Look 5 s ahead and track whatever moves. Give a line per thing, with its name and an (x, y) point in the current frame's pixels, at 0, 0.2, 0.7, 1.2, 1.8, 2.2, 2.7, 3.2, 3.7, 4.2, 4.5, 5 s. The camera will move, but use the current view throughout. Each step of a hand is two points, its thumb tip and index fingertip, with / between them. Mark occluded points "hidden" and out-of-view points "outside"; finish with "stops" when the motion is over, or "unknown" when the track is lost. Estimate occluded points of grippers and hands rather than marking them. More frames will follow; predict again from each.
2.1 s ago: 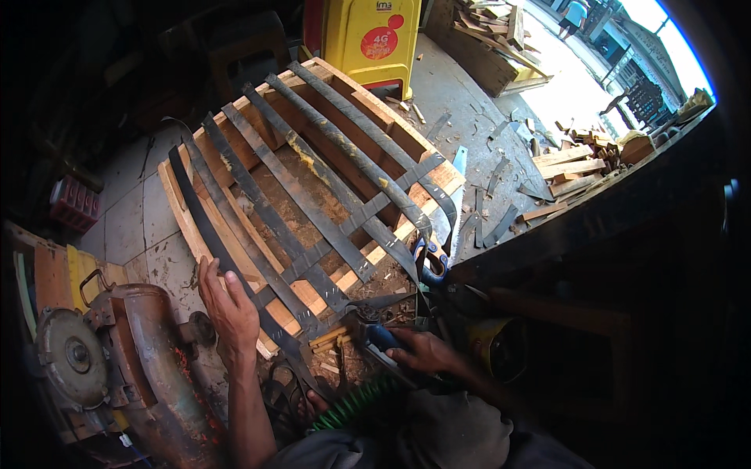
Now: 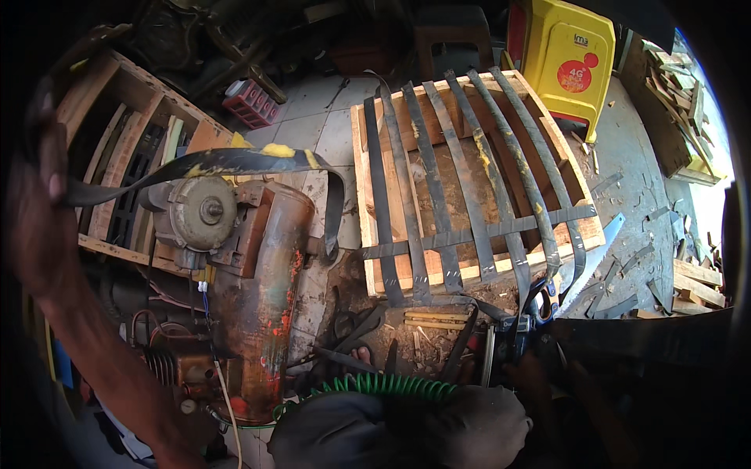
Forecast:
pneumatic staple gun with green coiled hose: (507, 349) (510, 335) (504, 339) stops
black rubber strap with yellow foam residue: (235, 161) (294, 151) (362, 219) (400, 217) (411, 222) (394, 214) (425, 187) (443, 202) (430, 194) (493, 181) (507, 157) (501, 184)
left hand: (96, 62)/(134, 78) (289, 84)/(271, 71) (375, 204)/(362, 200) (403, 209)/(400, 214) (406, 207)/(399, 214) (387, 206)/(379, 209) (385, 163)/(378, 159) (431, 191)/(425, 192) (437, 178)/(436, 192) (487, 156)/(482, 148) (513, 161)/(497, 158) (505, 173)/(502, 189)
right hand: (506, 368)/(525, 361) (509, 351)/(523, 342) (414, 217)/(423, 215) (419, 214)/(416, 213) (421, 212)/(419, 213) (417, 204)/(424, 203) (513, 162)/(515, 170) (451, 194)/(455, 190) (452, 184)/(456, 186) (566, 158)/(576, 168) (543, 149)/(552, 146) (514, 164)/(515, 196)

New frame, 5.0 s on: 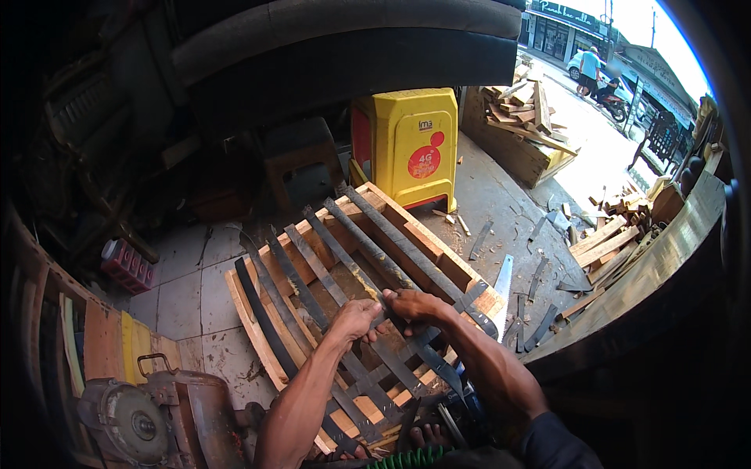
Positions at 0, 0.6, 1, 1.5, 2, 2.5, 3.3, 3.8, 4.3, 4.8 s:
pneumatic staple gun with green coiled hose: (461, 414) (461, 414) (461, 414) (461, 414) (461, 414) (461, 414) (461, 414) (459, 413) (516, 295) (473, 258)
black rubber strap with yellow foam residue: (380, 312) (423, 282) (426, 281) (404, 308) (366, 340) (381, 331) stops
left hand: (379, 301)/(382, 315) (413, 282)/(404, 271) (417, 285)/(404, 283) (427, 272)/(429, 277) (437, 298)/(429, 275) (462, 289)/(455, 269) (461, 288)/(453, 268) (463, 288)/(456, 267) (461, 287)/(454, 266) (457, 292)/(458, 275)
right hand: (383, 289)/(397, 314) (448, 256)/(452, 256) (443, 266)/(450, 271) (440, 264)/(448, 279) (473, 253)/(478, 254) (496, 356)/(499, 350) (454, 418)/(470, 406) (465, 416)/(475, 401) (519, 318)/(522, 317) (477, 262)/(487, 274)

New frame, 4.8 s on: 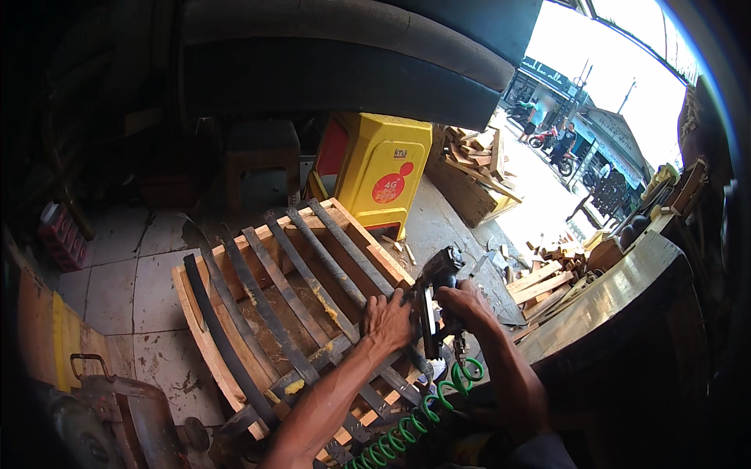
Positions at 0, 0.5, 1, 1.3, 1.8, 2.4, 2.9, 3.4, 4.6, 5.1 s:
pneumatic staple gun with green coiled hose: (438, 287) (430, 282) (430, 285) (433, 288) (450, 308) (452, 308) (451, 311) (245, 412) (237, 412) (259, 429)
black rubber strap with yellow foam residue: (331, 351) (343, 354) (346, 354) (345, 354) (340, 353) (320, 364) (345, 383) (303, 408) (310, 405) (351, 369)
left hand: (409, 318)/(410, 301) (413, 321)/(413, 304) (415, 316)/(416, 301) (412, 317)/(415, 300) (407, 319)/(404, 298) (222, 399)/(239, 425) (237, 416)/(244, 420) (249, 400)/(250, 402) (261, 398)/(262, 397) (259, 393)/(270, 399)
right hand: (438, 291)/(445, 303) (438, 290)/(445, 305) (443, 292)/(449, 307) (443, 293)/(450, 307) (458, 315)/(462, 326) (462, 311)/(466, 311) (466, 316)/(473, 312) (328, 404)/(297, 391) (317, 407)/(291, 393) (332, 417)/(298, 399)

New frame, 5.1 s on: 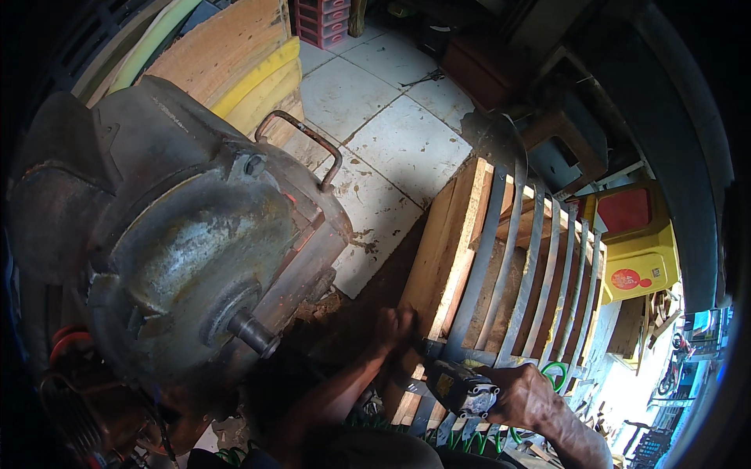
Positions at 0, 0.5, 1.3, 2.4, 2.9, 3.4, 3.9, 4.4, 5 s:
pneumatic staple gun with green coiled hose: (462, 389) (499, 391) (527, 425) (472, 436) outside stops
black rubber strap with yellow foam residue: (475, 356) (484, 349) (497, 339) stops
black rubber strap with yellow foam residue: hidden hidden (355, 433) (492, 354) (480, 405) (482, 383) (566, 247) (463, 286) (464, 279)
left hand: (411, 309)/(409, 319) (405, 299)/(397, 316) (369, 450)/(345, 433) (459, 394)/(444, 389) (412, 460)/(404, 449) (508, 318)/(505, 323) (568, 259)/(543, 240) (471, 302)/(459, 281) (472, 283)/(469, 262)
right hand: (486, 409)/(476, 371) (505, 422)/(513, 382) (512, 440)/(514, 436) (468, 447)/(471, 447) (532, 360)/(511, 354) (480, 395)/(460, 389) (478, 301)/(484, 290) (485, 288)/(479, 275) (492, 289)/(498, 276)

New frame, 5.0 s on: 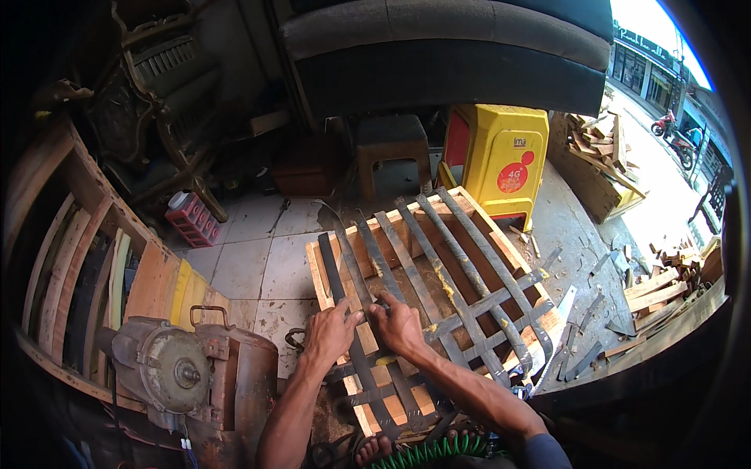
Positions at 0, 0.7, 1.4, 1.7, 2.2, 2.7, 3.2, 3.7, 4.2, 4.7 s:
black rubber strap with yellow foam residue: (352, 315) (400, 283) (402, 320) (357, 322) (358, 324) (361, 330) (439, 288) (442, 272) (447, 285) (413, 313)
left hand: (358, 313)/(350, 303) (403, 287)/(388, 288) (417, 290)/(409, 300) (423, 295)/(409, 300) (411, 292)/(401, 290) (401, 295)/(399, 296) (412, 296)/(404, 286) (455, 273)/(439, 273) (465, 270)/(464, 281) (475, 277)/(463, 259)
right hand: (373, 305)/(381, 293) (442, 271)/(445, 248) (431, 279)/(429, 284) (428, 290)/(439, 292) (422, 277)/(420, 301) (421, 269)/(422, 284) (460, 268)/(461, 283) (486, 255)/(485, 263) (472, 260)/(480, 277) (526, 243)/(529, 244)

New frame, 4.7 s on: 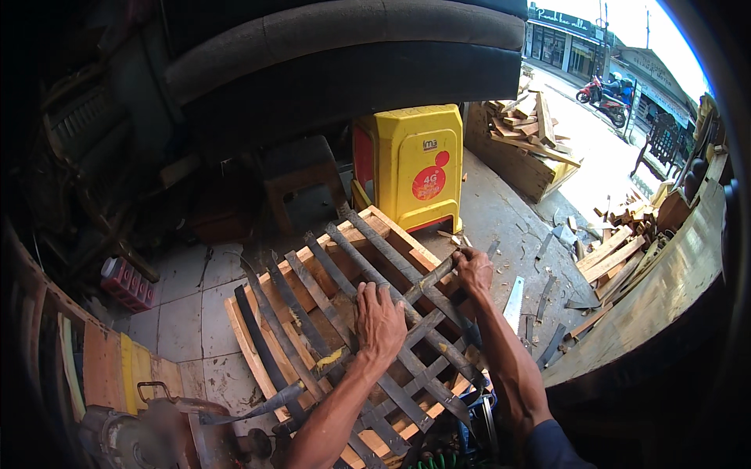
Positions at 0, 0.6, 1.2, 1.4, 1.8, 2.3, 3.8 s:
pneumatic staple gun with green coiled hose: (475, 424) (475, 424) (509, 414) (538, 385) (463, 256) (455, 257) (455, 268)
black rubber strap with yellow foam residue: (346, 352) (365, 339) (367, 336) (369, 336) (376, 333) (373, 337) (353, 347)
left hand: (401, 303)/(384, 287) (447, 296)/(440, 274) (447, 292)/(441, 273) (449, 292)/(443, 272) (449, 291)/(444, 272) (446, 294)/(441, 281) (260, 377)/(271, 397)
right hand: (453, 251)/(457, 250) (504, 393)/(509, 390) (494, 412)/(511, 397) (529, 392)/(537, 384) (477, 259)/(488, 271) (466, 262)/(478, 270) (476, 267)/(487, 273)

